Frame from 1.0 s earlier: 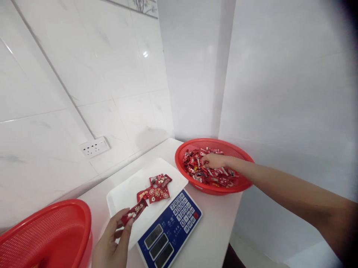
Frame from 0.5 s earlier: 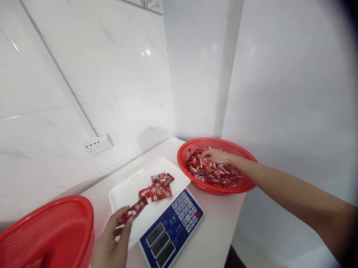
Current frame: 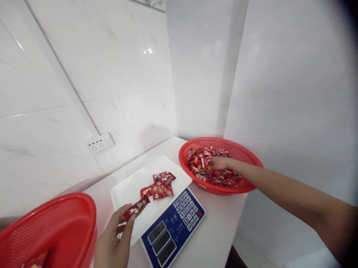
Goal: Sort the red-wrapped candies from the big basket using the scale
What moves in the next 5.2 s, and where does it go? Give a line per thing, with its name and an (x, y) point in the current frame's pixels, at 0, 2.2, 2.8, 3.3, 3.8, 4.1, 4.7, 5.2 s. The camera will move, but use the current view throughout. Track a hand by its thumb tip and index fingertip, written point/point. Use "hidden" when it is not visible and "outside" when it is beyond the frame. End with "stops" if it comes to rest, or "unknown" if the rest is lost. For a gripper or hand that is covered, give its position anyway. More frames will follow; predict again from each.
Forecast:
red candy with large yellow lettering: hidden hidden (170, 231) (166, 224) (168, 221) (165, 221) (165, 221) (161, 205)
left hand: (135, 214)/(129, 206) (161, 246)/(165, 223) (173, 242)/(174, 249) (164, 226)/(166, 244) (161, 221)/(161, 212) (162, 224)/(158, 214) (158, 221)/(157, 209) (139, 217)/(143, 210)

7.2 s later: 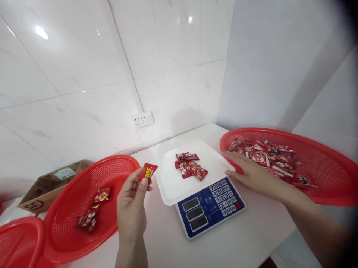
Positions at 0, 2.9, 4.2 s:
red candy with large yellow lettering: (148, 173) (186, 177) (191, 186)
left hand: (145, 178)/(139, 168) (185, 186)/(188, 177) (185, 183)/(189, 192)
right hand: (226, 169)/(222, 153) (219, 183)/(215, 170) (197, 182)/(196, 186)

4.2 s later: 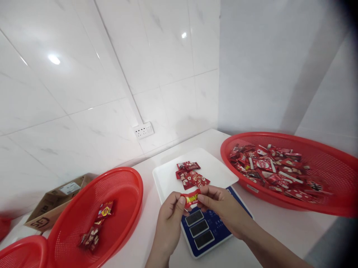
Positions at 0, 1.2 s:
left hand: (184, 196)/(189, 206) (192, 204)/(190, 196)

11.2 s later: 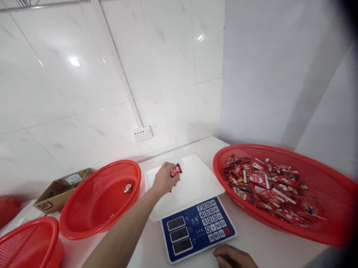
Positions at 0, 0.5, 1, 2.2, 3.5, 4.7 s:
bunch of dark red patterned candies: (175, 172) (149, 185) (113, 204) stops

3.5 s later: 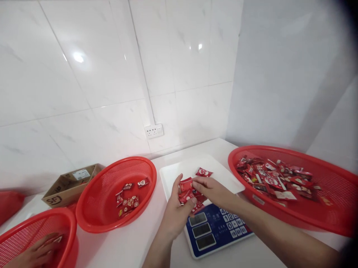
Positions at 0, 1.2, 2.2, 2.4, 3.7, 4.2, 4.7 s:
orange-red candy with gold emblem: (186, 184) (183, 183) (194, 191) (195, 193) (212, 181) stops
red candy with white round motifs: (190, 201) (187, 196) (192, 204) (191, 202) (197, 195) (193, 194) (187, 185)
left hand: (196, 194)/(181, 175) (183, 185)/(183, 183) (191, 188)/(192, 194) (199, 194)/(195, 195) (195, 191)/(194, 191) (189, 193)/(189, 188) (194, 199)/(194, 192)
right hand: (192, 182)/(188, 184) (199, 172)/(197, 167) (196, 191)/(193, 186) (197, 192)/(197, 190) (201, 198)/(202, 204) (209, 199)/(200, 199) (262, 189)/(250, 180)

